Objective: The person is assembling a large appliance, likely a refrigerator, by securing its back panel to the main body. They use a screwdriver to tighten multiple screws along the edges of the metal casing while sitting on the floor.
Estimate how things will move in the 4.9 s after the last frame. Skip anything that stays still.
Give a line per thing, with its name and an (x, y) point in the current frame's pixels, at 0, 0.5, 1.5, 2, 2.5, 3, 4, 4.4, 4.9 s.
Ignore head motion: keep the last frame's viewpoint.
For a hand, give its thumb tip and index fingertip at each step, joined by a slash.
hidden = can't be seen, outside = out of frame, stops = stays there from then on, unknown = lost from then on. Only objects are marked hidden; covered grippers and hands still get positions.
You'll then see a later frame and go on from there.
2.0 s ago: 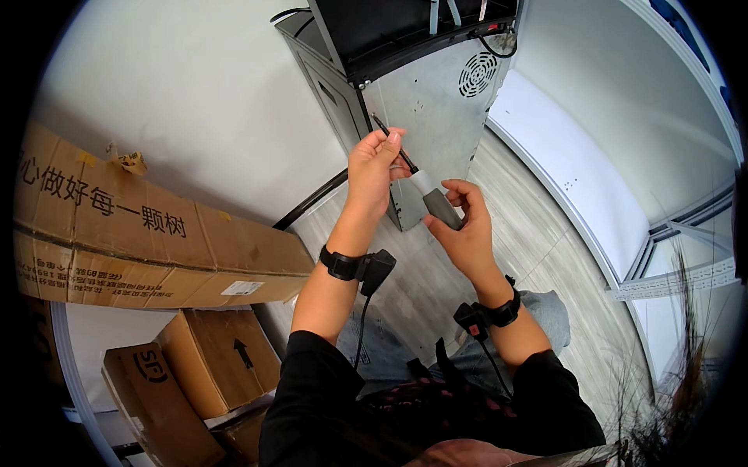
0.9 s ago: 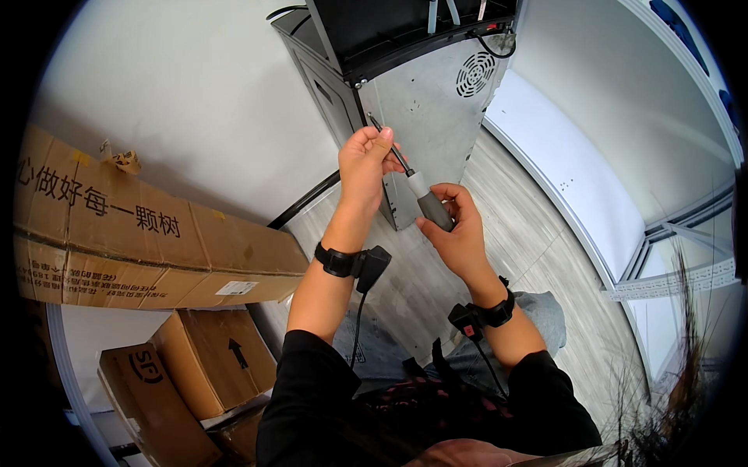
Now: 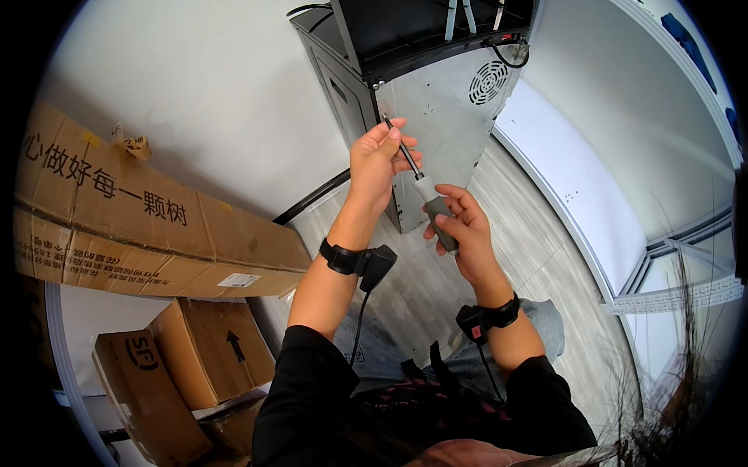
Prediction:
gray-handled screwdriver: (423, 183) (429, 182) (429, 184) (432, 185) (440, 191) (526, 211) (605, 202) (601, 202) (532, 164)
small screw: (385, 116) (384, 115) (382, 119) (386, 119) (397, 140) (492, 167) (561, 193) (555, 193) hidden
left hand: (396, 127)/(406, 123) (382, 122)/(404, 119) (378, 116)/(400, 121) (383, 115)/(402, 112) (392, 129)/(410, 135) (475, 159)/(481, 158) (566, 194)/(563, 192) (556, 194)/(555, 191) (507, 155)/(510, 156)
right hand: (436, 220)/(437, 190) (437, 220)/(446, 192) (437, 222)/(446, 195) (438, 223)/(448, 194) (451, 229)/(459, 202) (531, 235)/(538, 217) (603, 214)/(607, 211) (598, 216)/(603, 212) (536, 187)/(539, 176)

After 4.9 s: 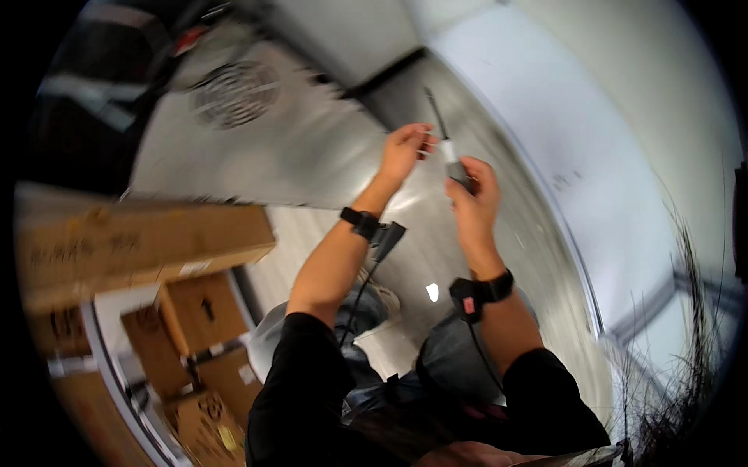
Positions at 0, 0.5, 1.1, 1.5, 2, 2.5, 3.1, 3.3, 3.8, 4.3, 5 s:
gray-handled screwdriver: (448, 149) (316, 214) (242, 238) (248, 230) (263, 219) (253, 232) (265, 231) (271, 228) stops
small screw: hidden hidden hidden hidden (232, 171) (229, 176) (239, 167) (245, 160) stops
left hand: (423, 133)/(433, 132) (269, 174)/(285, 163) (215, 192)/(231, 183) (219, 186)/(231, 175) (232, 177)/(245, 164) (243, 200)/(260, 197) (258, 211)/(270, 202) (260, 215)/(270, 200) (260, 225)/(270, 201) (268, 225)/(276, 200) (267, 228)/(274, 199)
right hand: (449, 187)/(461, 167) (337, 248)/(335, 223) (258, 277)/(248, 267) (262, 268)/(261, 259) (271, 258)/(279, 249) (269, 269)/(254, 267) (281, 265)/(272, 250) (282, 263)/(292, 235) stops

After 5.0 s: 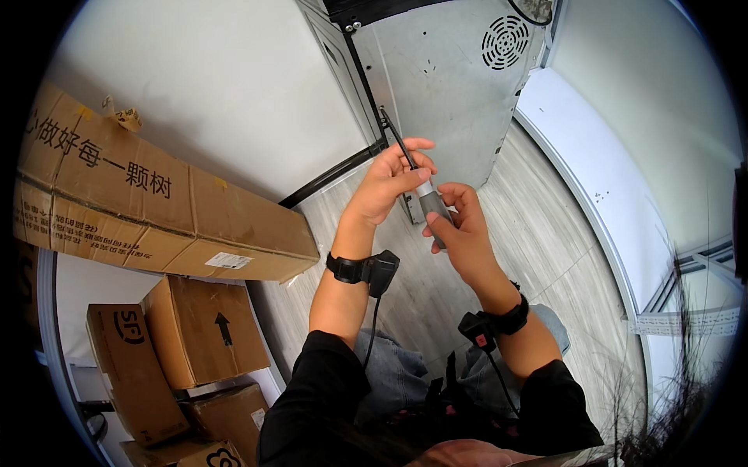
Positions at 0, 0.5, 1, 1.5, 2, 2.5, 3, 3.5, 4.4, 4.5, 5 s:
gray-handled screwdriver: (422, 183) (422, 184) (421, 184) (427, 182) (454, 196) (553, 193) (588, 204) (630, 252) (560, 176) (540, 175) (458, 180)
small screw: (382, 109) (382, 109) (381, 109) (381, 110) (405, 140) (509, 155) (543, 169) (574, 193) hidden hidden hidden
left hand: (428, 172)/(433, 146) (428, 174)/(433, 148) (425, 170)/(431, 147) (392, 130)/(411, 123) (402, 130)/(422, 130) (523, 148)/(529, 152) (554, 162)/(556, 166) (580, 192)/(578, 191) (537, 162)/(542, 160) (514, 148)/(524, 151) (416, 143)/(427, 142)
right hand: (430, 217)/(441, 191) (426, 216)/(441, 190) (429, 215)/(435, 189) (434, 219)/(445, 192) (466, 230)/(471, 207) (572, 211)/(569, 203) (593, 218)/(592, 217) (630, 267)/(631, 266) (567, 192)/(568, 185) (557, 191)/(555, 182) (480, 210)/(476, 185)

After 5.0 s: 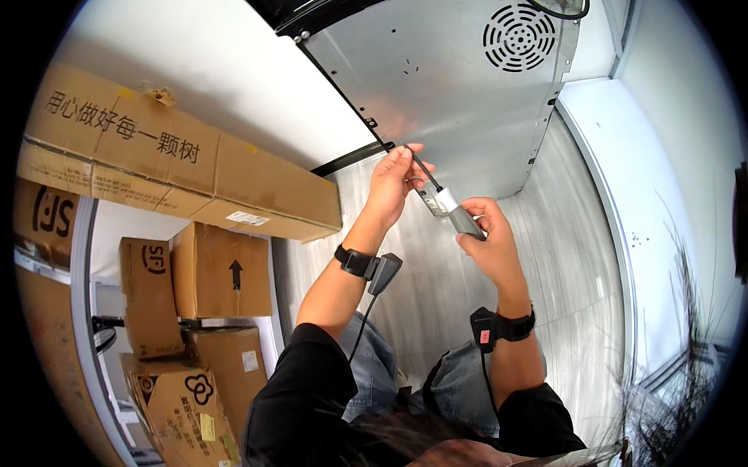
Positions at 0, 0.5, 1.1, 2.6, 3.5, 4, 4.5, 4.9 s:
gray-handled screwdriver: (444, 197) (437, 194) (438, 195) (423, 199) (423, 200) (421, 201) stops
right hand: (460, 236)/(464, 206) (449, 233)/(459, 211) (448, 233)/(457, 213) (430, 227)/(433, 205) (418, 230)/(442, 203) (415, 230)/(439, 204) (415, 229)/(439, 204) (413, 224)/(424, 214)

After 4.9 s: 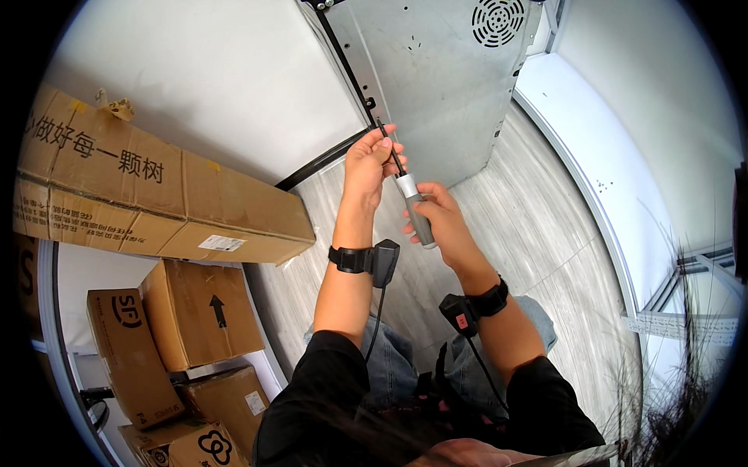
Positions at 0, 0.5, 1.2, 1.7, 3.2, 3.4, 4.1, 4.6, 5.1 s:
gray-handled screwdriver: (406, 183) (403, 185) (407, 185) (436, 192) (627, 256) (630, 271) (553, 181) (479, 182) (439, 182)
small screw: (379, 119) (378, 118) (380, 119) (402, 138) (574, 177) (578, 180) hidden hidden hidden
left hand: (391, 136)/(395, 129) (393, 138)/(396, 129) (394, 141)/(392, 129) (395, 130)/(411, 132) (574, 178)/(573, 176) (578, 179)/(577, 177) (535, 145)/(543, 148) (437, 138)/(449, 137) (405, 147)/(416, 141)
right hand: (409, 204)/(415, 194) (403, 213)/(411, 193) (406, 215)/(410, 203) (438, 220)/(440, 203) (623, 270)/(625, 268) (626, 285)/(629, 282) (558, 198)/(559, 192) (490, 202)/(486, 193) (447, 197)/(450, 190)

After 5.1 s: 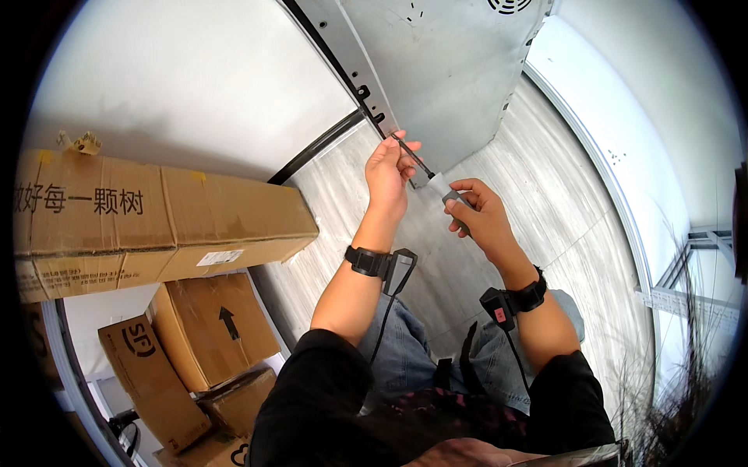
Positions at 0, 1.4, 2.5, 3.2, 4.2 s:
gray-handled screwdriver: (437, 182) (424, 184) (420, 191) stops
right hand: (449, 202)/(451, 191) (433, 210)/(442, 191) (429, 230)/(432, 197) (427, 234)/(435, 204) (429, 232)/(433, 205)

